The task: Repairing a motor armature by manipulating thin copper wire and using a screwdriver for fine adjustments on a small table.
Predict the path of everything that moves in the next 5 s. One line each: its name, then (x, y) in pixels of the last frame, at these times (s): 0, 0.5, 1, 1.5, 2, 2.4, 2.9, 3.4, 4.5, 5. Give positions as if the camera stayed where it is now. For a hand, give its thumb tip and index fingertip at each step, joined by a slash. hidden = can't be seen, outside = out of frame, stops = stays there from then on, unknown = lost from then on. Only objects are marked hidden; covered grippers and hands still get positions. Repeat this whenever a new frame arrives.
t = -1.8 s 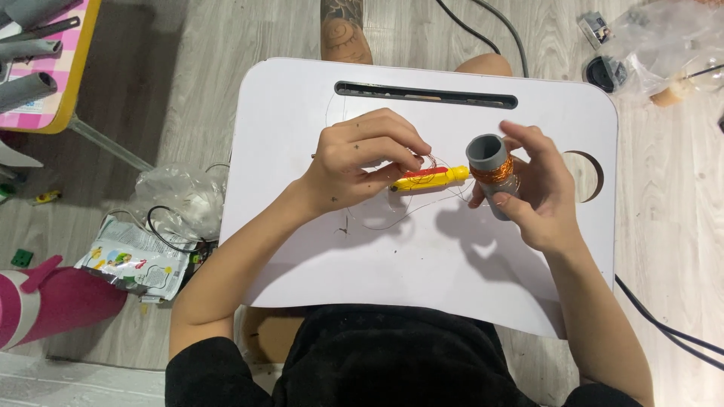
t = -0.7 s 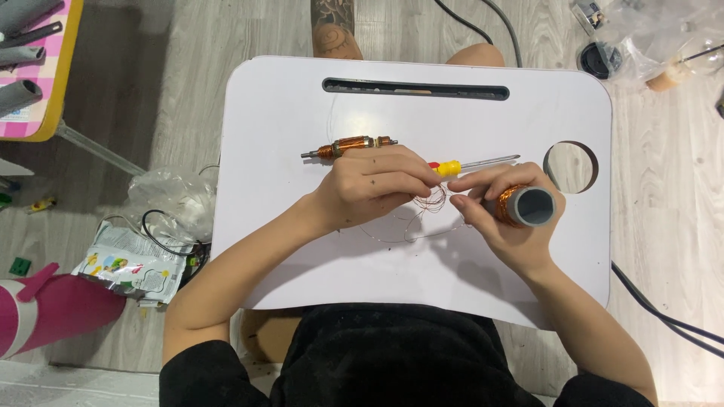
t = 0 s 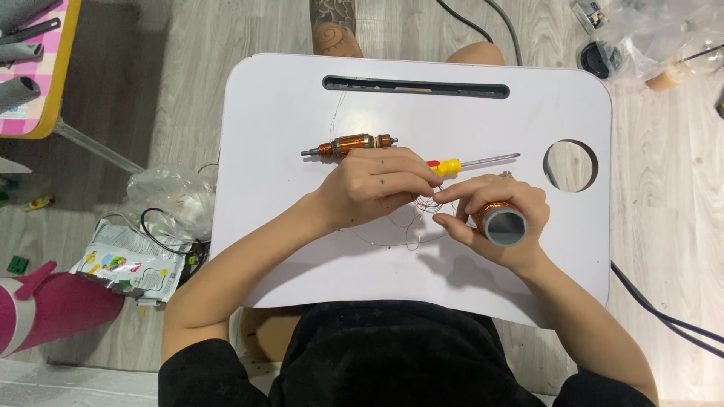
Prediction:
gray pipe spool with copper winding: (501, 223) (486, 237) (502, 229) (500, 220) (497, 189) (498, 187) (496, 199) (498, 178) (542, 190) (532, 223)
loose thin copper wire: (429, 200) (429, 199) (439, 195) (442, 185) (440, 159) (440, 155) (437, 158) (441, 157) (480, 144) (488, 150)
left hand: (432, 186)/(430, 193) (430, 181)/(439, 186) (435, 218)/(430, 202) (428, 220)/(444, 212) (404, 153)/(403, 156) (378, 122)/(385, 118) (415, 177)/(435, 139) (423, 166)/(440, 140) (392, 145)/(408, 147) (419, 179)/(427, 178)
right hand: (442, 214)/(473, 212) (437, 208)/(464, 220) (451, 195)/(475, 208) (450, 186)/(476, 201) (462, 160)/(480, 177) (465, 161)/(481, 175) (451, 174)/(471, 188) (446, 171)/(474, 173) (482, 165)/(513, 176) (475, 185)/(506, 200)

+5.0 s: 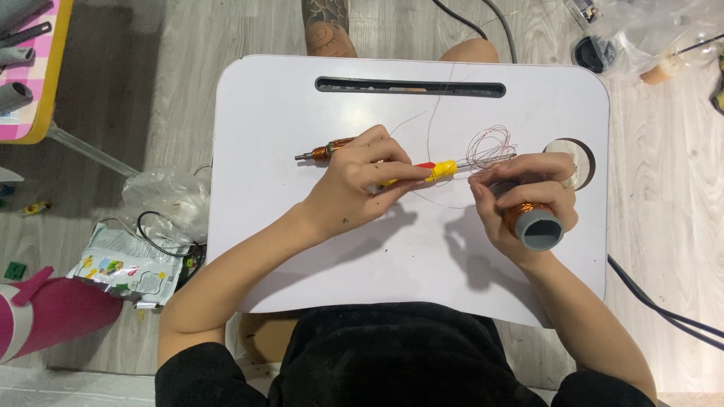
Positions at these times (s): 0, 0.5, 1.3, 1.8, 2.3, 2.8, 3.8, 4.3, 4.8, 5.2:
gray pipe spool with copper winding: (532, 222) (512, 208) (514, 187) (491, 181) (507, 181) (503, 184) (582, 117) (670, 74) (501, 89) (493, 103)
loose thin copper wire: (486, 148) (474, 144) (469, 150) (440, 160) (433, 174) (423, 161) (460, 119) (556, 98) (374, 98) (398, 96)
left hand: (417, 178)/(424, 177) (411, 166)/(431, 164) (412, 167)/(433, 159) (427, 195)/(423, 174) (425, 185)/(431, 172) (430, 185)/(433, 181) outside/(125, 6) unknown
right hand: (474, 183)/(505, 198) (467, 177)/(484, 186) (464, 166)/(490, 167) (443, 179)/(462, 174) (446, 185)/(468, 180) (443, 182)/(460, 180) (553, 125)/(560, 106) (617, 84)/(654, 71) (483, 108)/(498, 74) (476, 118)/(494, 85)

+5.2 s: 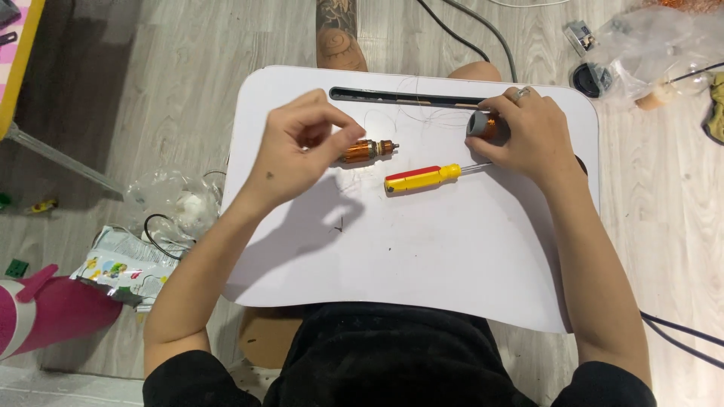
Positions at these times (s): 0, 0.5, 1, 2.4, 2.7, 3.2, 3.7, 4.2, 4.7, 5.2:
gray pipe spool with copper winding: (486, 125) (498, 127) (518, 135) stops
copper-wound motor armature: (359, 150) (359, 150) (359, 150) (381, 141) (393, 171) (391, 173) (397, 200) (398, 191) (386, 174) (400, 206)
loose thin copper wire: (402, 115) (403, 146) (427, 171) (510, 196) (526, 211) (526, 212) (531, 225) (533, 226) (527, 227) (535, 207)
left hand: (357, 130)/(359, 132) (393, 147)/(406, 161) (409, 174)/(422, 160) (385, 143)/(388, 149) (408, 179)/(413, 167) (406, 174)/(411, 172) (412, 210)/(408, 191) (411, 200)/(402, 177) (400, 176)/(401, 167) (414, 212)/(410, 190)
right hand: (470, 138)/(486, 109) (470, 135)/(492, 103) (435, 189)/(421, 174) (436, 183)/(433, 176) (430, 195)/(430, 185) (427, 196)/(425, 186) (416, 204)/(414, 193) (424, 200)/(419, 199) (427, 202)/(414, 197) (432, 175)/(434, 175)

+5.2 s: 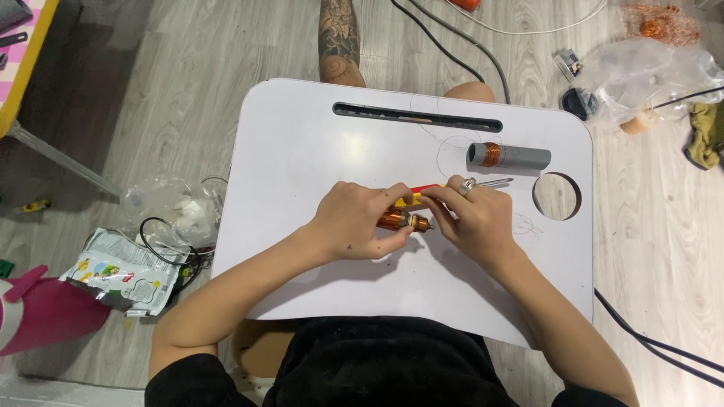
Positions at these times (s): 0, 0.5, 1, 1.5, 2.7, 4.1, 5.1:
copper-wound motor armature: (396, 220) (386, 192) (394, 218) (393, 218) (395, 224) (393, 219) (392, 203)
loose thin copper wire: (523, 225) (504, 209) (519, 236) (509, 228) (448, 162) (443, 164) (440, 161)
left hand: (409, 227)/(405, 205) (394, 195)/(397, 189) (403, 226)/(400, 201) (405, 228)/(401, 201) (405, 238)/(399, 221) (399, 230)/(403, 204) (393, 215)/(393, 189)
right hand: (426, 191)/(427, 192) (419, 218)/(412, 216) (422, 206)/(415, 208) (420, 217)/(413, 211) (428, 204)/(419, 206) (416, 212)/(419, 213) (413, 215)/(411, 215)

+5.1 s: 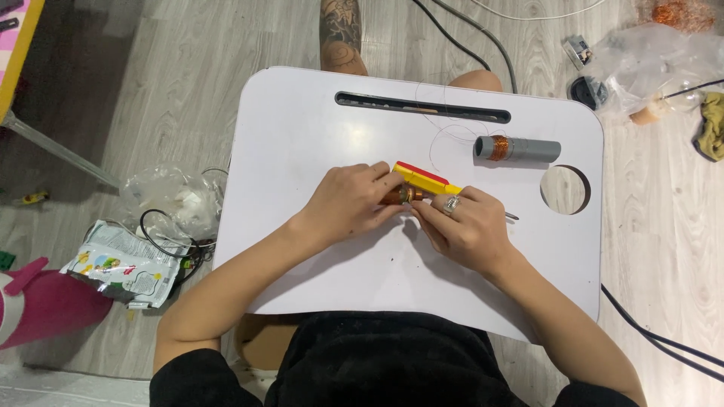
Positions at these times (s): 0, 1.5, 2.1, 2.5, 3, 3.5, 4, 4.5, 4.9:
copper-wound motor armature: (398, 196) (362, 154) (308, 102) (301, 100) (295, 101) (299, 102) (351, 145) (351, 149) (368, 172)
loose thin copper wire: (449, 151) (410, 192) (387, 163) (384, 161) (363, 181) (400, 208) (441, 158) (437, 153) (448, 147)
left hand: (398, 207)/(399, 180) (362, 133)/(381, 141) (293, 79)/(322, 87) (284, 77)/(312, 85) (278, 81)/(302, 85) (283, 83)/(310, 85) (343, 121)/(362, 128) (346, 119)/(371, 134) (378, 152)/(386, 159)
right hand: (420, 208)/(418, 208) (422, 220)/(414, 222) (430, 197)/(424, 215) (435, 194)/(428, 215) (412, 242)/(402, 236) (411, 229)/(405, 228) (419, 212)/(422, 188) (445, 194)/(440, 200) (473, 161)/(468, 166)

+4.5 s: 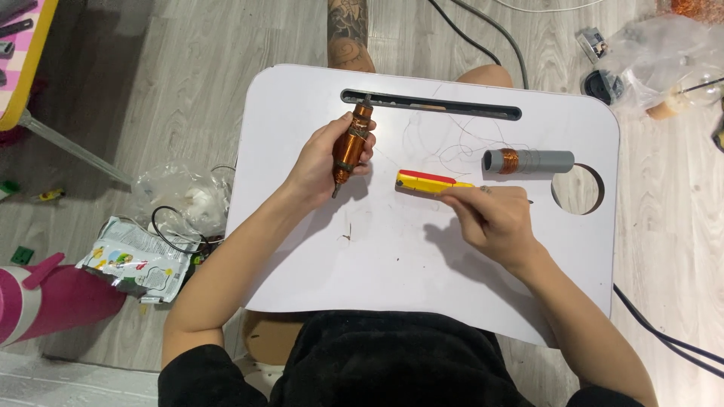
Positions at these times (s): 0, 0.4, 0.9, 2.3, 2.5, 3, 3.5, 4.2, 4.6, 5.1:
copper-wound motor armature: (353, 144) (370, 167) (366, 158) (368, 211) (372, 212) (373, 212) (374, 211) (365, 199) (367, 197) (372, 200)
loose thin copper wire: (441, 147) (453, 141) (442, 138) (433, 219) (434, 218) (433, 216) (429, 210) (424, 199) (422, 204) (422, 205)
left hand: (347, 113)/(373, 128) (380, 147)/(389, 154) (361, 126)/(389, 126) (416, 217)/(417, 215) (419, 217)/(421, 215) (421, 217)/(424, 215) (416, 209)/(421, 208) (398, 187)/(404, 188) (412, 196)/(406, 191) (419, 204)/(412, 203)
right hand: (449, 189)/(444, 195) (479, 155)/(474, 160) (481, 161)/(476, 167) (448, 220)/(444, 215) (444, 216)/(442, 216) (441, 212)/(438, 211) (433, 209)/(432, 211) (420, 232)/(439, 235) (425, 220)/(428, 229) (414, 220)/(415, 222)

